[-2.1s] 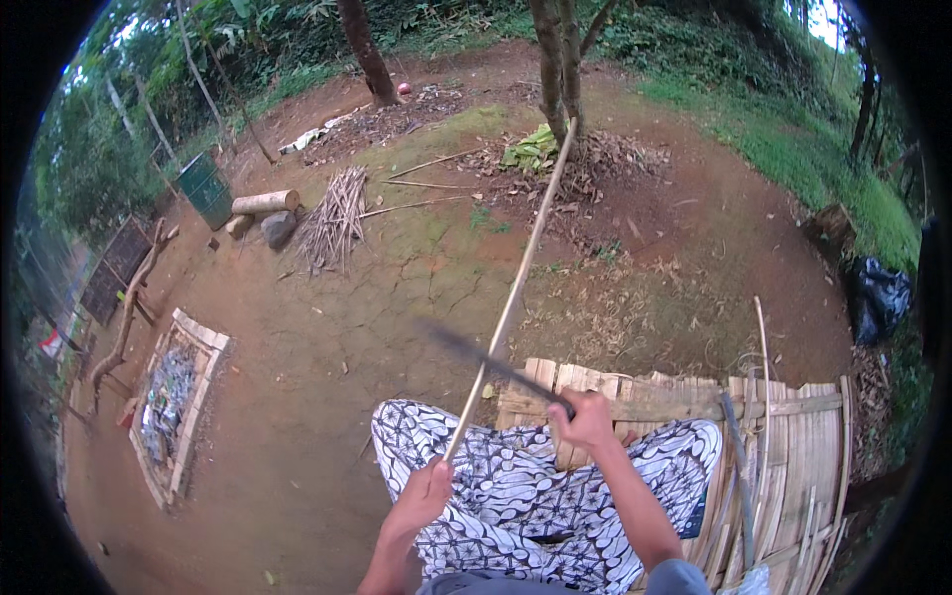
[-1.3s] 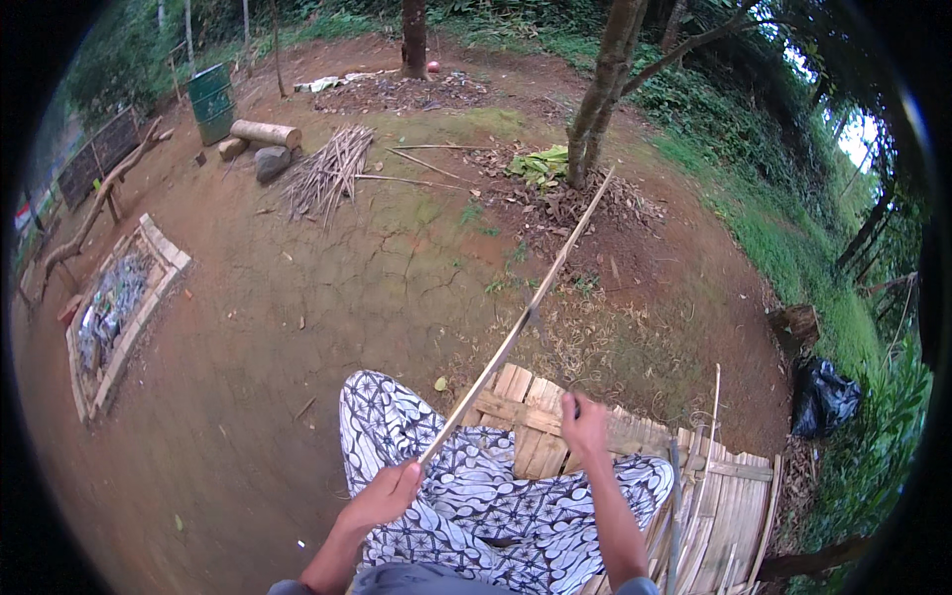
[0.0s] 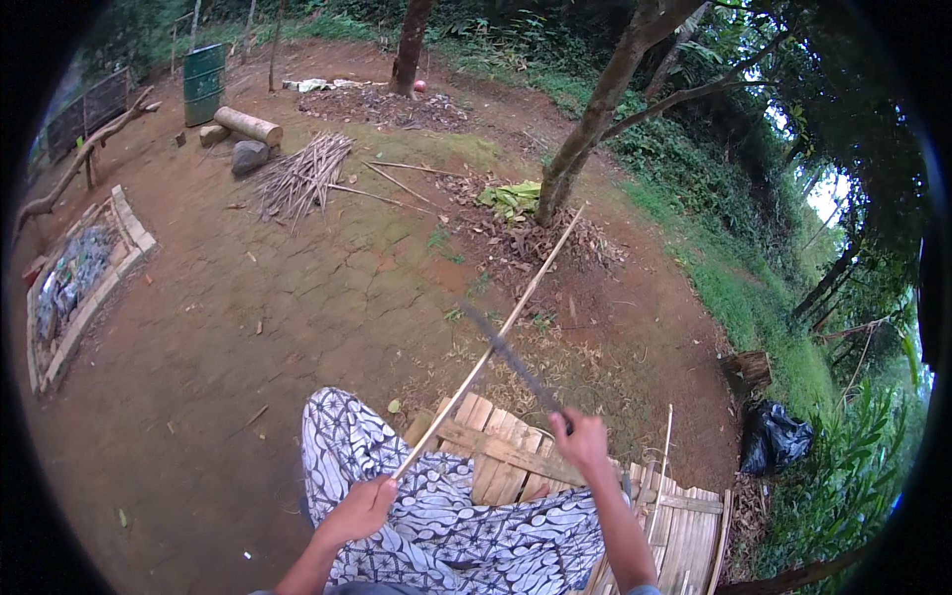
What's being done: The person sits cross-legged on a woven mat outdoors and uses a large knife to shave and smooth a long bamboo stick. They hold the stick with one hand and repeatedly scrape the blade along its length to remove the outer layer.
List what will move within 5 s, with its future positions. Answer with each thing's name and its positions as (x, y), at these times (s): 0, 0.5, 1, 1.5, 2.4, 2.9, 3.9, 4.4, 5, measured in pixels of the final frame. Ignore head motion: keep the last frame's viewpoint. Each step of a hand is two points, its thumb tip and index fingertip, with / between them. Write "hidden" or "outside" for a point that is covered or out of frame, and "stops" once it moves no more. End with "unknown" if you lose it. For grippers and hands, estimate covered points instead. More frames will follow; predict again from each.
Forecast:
long flat bamboo strip: (476, 372) (476, 373) (528, 339) (563, 357) (592, 394) (527, 368) (471, 400) (463, 416) (466, 416)
machete with wooden handle: (524, 372) (553, 374) (573, 412) (650, 371) (541, 385) (466, 438) (466, 423) (486, 401) (475, 412)
left hand: (392, 485)/(390, 497) (381, 490)/(376, 504) (406, 466)/(399, 480) (421, 486)/(410, 486) (480, 470)/(471, 496) (439, 448)/(433, 480) (412, 464)/(411, 498) (413, 473)/(410, 501) (409, 485)/(406, 510)
right hand: (554, 416)/(564, 421) (570, 410)/(576, 416) (584, 435)/(582, 450) (602, 421)/(591, 412) (548, 469)/(555, 461) (515, 476)/(538, 472) (508, 466)/(526, 466) (523, 455)/(540, 458) (512, 458)/(526, 460)

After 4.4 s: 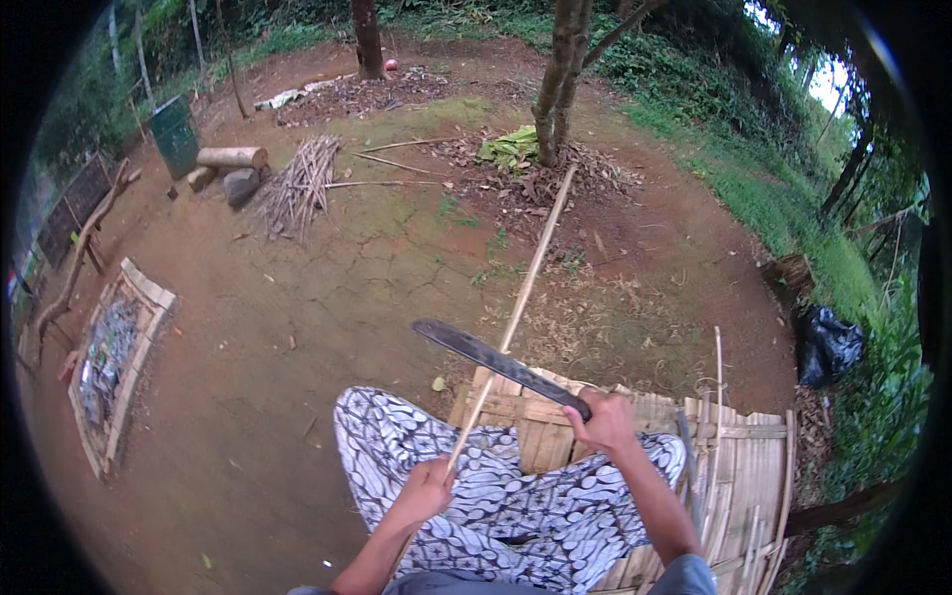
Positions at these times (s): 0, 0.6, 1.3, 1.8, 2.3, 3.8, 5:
long flat bamboo strip: (485, 390) (489, 389) (502, 387) (493, 404) (492, 382) (513, 406) (529, 423)
machete with wooden handle: (509, 367) (501, 381) (503, 390) (609, 328) (469, 454) (549, 354) (649, 291)
left hand: (444, 460)/(446, 490) (444, 473)/(444, 499) (438, 479)/(438, 507) (424, 501)/(418, 525) (436, 467)/(438, 491) (456, 475)/(448, 489) (435, 509)/(430, 519)
right hand: (558, 418)/(578, 418) (548, 423)/(566, 422) (546, 432)/(561, 425) (618, 364)/(623, 383) (525, 474)/(551, 466) (585, 404)/(599, 415) (658, 342)/(657, 362)

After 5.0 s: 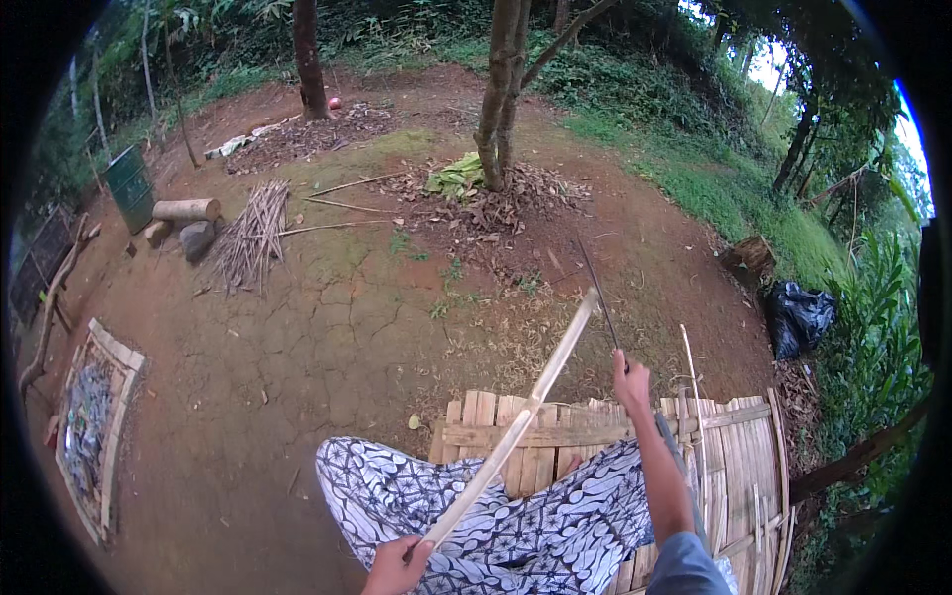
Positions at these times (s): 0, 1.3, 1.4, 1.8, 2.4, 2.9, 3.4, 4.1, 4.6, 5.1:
long flat bamboo strip: (503, 449) (498, 479) (498, 492) (536, 497) (531, 497) (473, 452) (492, 458) (486, 473) (435, 446) (432, 442)
machete with wooden handle: (602, 305) (620, 354) (630, 354) (656, 375) (647, 366) (634, 361) (623, 358) (668, 378) (600, 348) (575, 344)
left hand: (427, 543)/(424, 554) (433, 575)/(430, 569) (418, 588)/(416, 584) outside outside/(421, 594) (434, 530)/(445, 553) (438, 551)/(434, 574) (425, 576)/(421, 592) (424, 501)/(429, 519) (432, 502)/(441, 494)
right hand: (618, 353)/(621, 371) (606, 377)/(592, 386) (614, 375)/(600, 385) (642, 378)/(632, 374) (625, 380)/(616, 379) (613, 382)/(602, 391) (602, 382)/(593, 379) (643, 382)/(636, 392) (583, 389)/(585, 394) (577, 392)/(581, 399)

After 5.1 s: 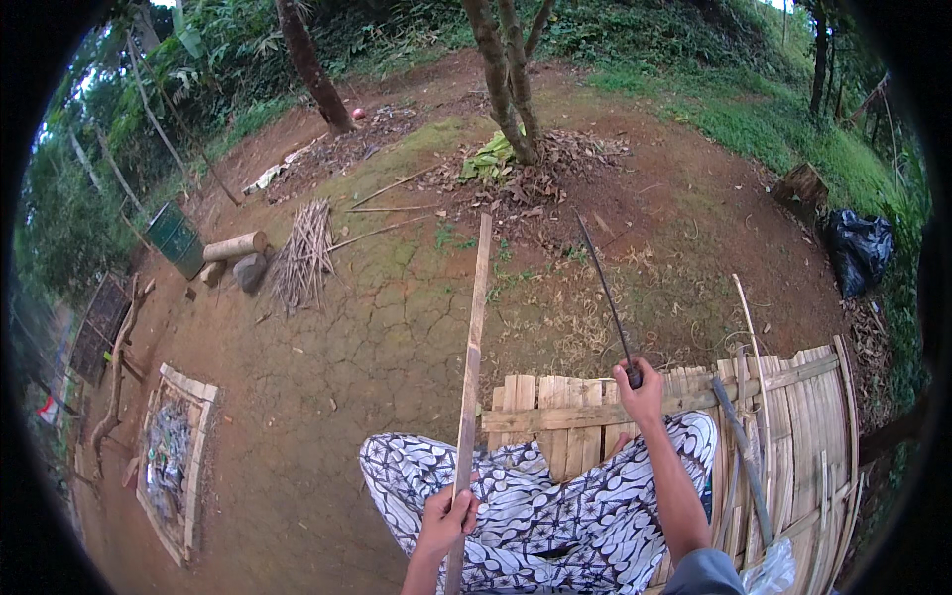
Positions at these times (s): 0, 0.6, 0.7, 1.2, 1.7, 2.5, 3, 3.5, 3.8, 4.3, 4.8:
long flat bamboo strip: (466, 431) (445, 402) (439, 396) (442, 396) (470, 412) (467, 433) (484, 443) (451, 437) (448, 442) (437, 446) (461, 435)
machete with wooden handle: (613, 312) (616, 308) (617, 306) (623, 304) (588, 345) (471, 424) (481, 406) (494, 377) (528, 370) (538, 363) (458, 467)
left hand: (465, 491)/(478, 483) (441, 472)/(458, 453) (437, 473)/(451, 448) (397, 427)/(457, 421) (452, 426)/(484, 432) (460, 477)/(472, 466) (472, 492)/(482, 480) (451, 495)/(455, 477) (441, 506)/(442, 489) (434, 513)/(439, 494) (446, 505)/(447, 485)
right hand: (619, 365)/(626, 371) (624, 365)/(631, 381) (624, 365)/(631, 380) (628, 365)/(631, 374) (607, 386)/(616, 390) (534, 451)/(545, 434) (540, 438)/(550, 429) (541, 423)/(553, 418) (550, 401)/(560, 404) (557, 392)/(567, 397) (516, 463)/(526, 444)

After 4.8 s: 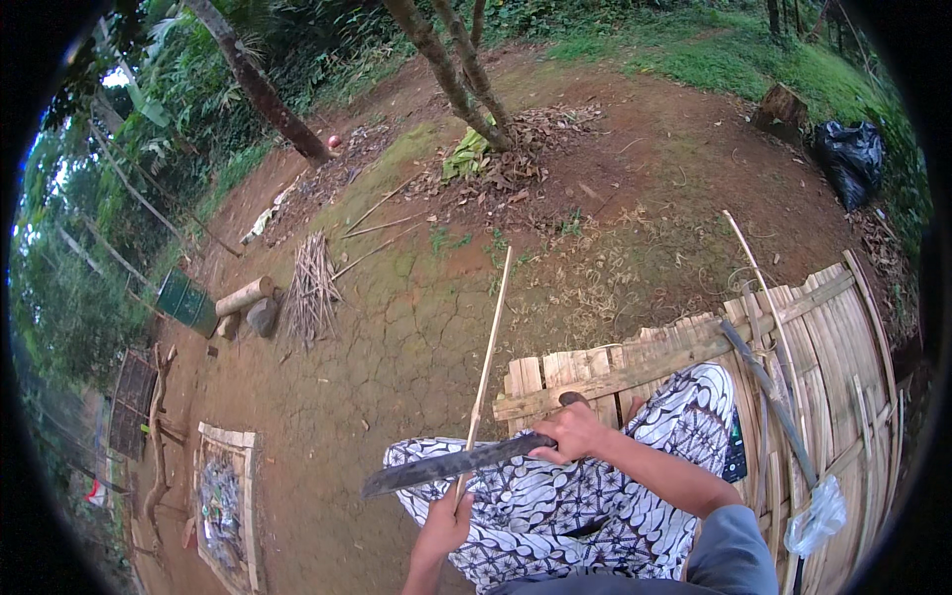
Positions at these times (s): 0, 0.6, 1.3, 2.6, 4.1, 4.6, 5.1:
long flat bamboo strip: (473, 427) (483, 437) (484, 434) (457, 433) (492, 457) (510, 476) (451, 463)
machete with wooden handle: (476, 458) (480, 434) (513, 328) (472, 419) (570, 352) (592, 326) (594, 328)
left hand: (468, 497)/(468, 478) (473, 503)/(471, 483) (484, 493)/(482, 477) (458, 500)/(455, 487) (491, 517)/(487, 506) (500, 536)/(502, 523) (447, 482)/(443, 482)
right hand: (531, 445)/(541, 426) (537, 439)/(548, 420) (552, 372)/(571, 377) (533, 443)/(550, 427) (589, 379)/(604, 379) (604, 347)/(622, 356) (604, 344)/(617, 361)

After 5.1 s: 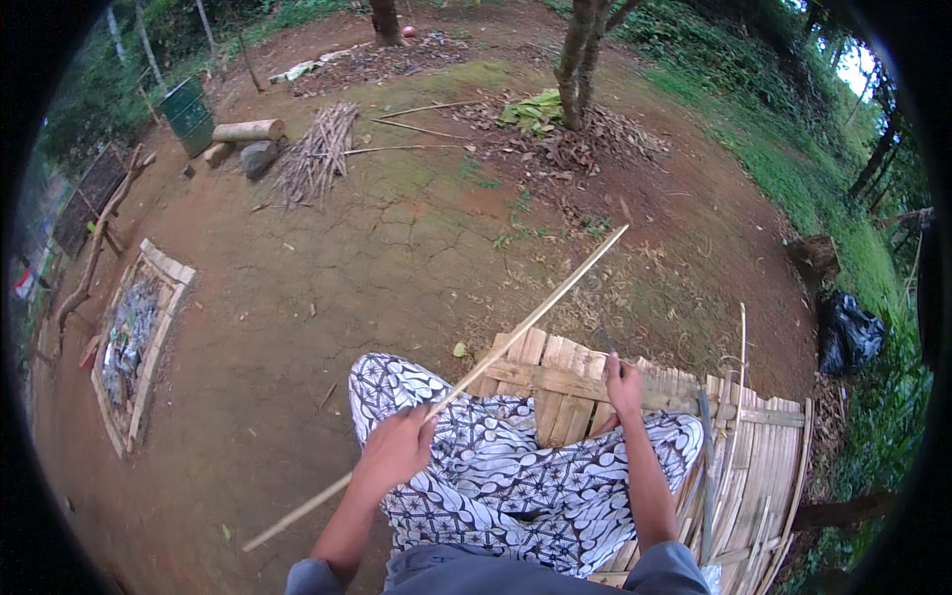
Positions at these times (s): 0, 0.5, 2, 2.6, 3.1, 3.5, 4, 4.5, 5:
long flat bamboo strip: (443, 403) (429, 372) (273, 208) (460, 320) (395, 235) (319, 333) (386, 244) (539, 218) (588, 234)
machete with wooden handle: (610, 335) (654, 315) (636, 308) (661, 318) (673, 320) (678, 320) (670, 313) (651, 305) (630, 378)
left hand: (432, 421)/(424, 419) (448, 384)/(426, 362) (301, 181)/(319, 172) (472, 316)/(484, 305) (267, 233)/(286, 222) (223, 235)/(252, 227) (363, 205)/(390, 228) (518, 271)/(537, 298) (541, 326)/(556, 360)
right hand: (614, 354)/(611, 373) (648, 347)/(631, 368) (632, 348)/(619, 367) (638, 352)/(627, 352) (656, 354)/(630, 353) (661, 354)/(636, 356) (652, 353)/(630, 357) (633, 356)/(618, 371) (611, 395)/(620, 390)

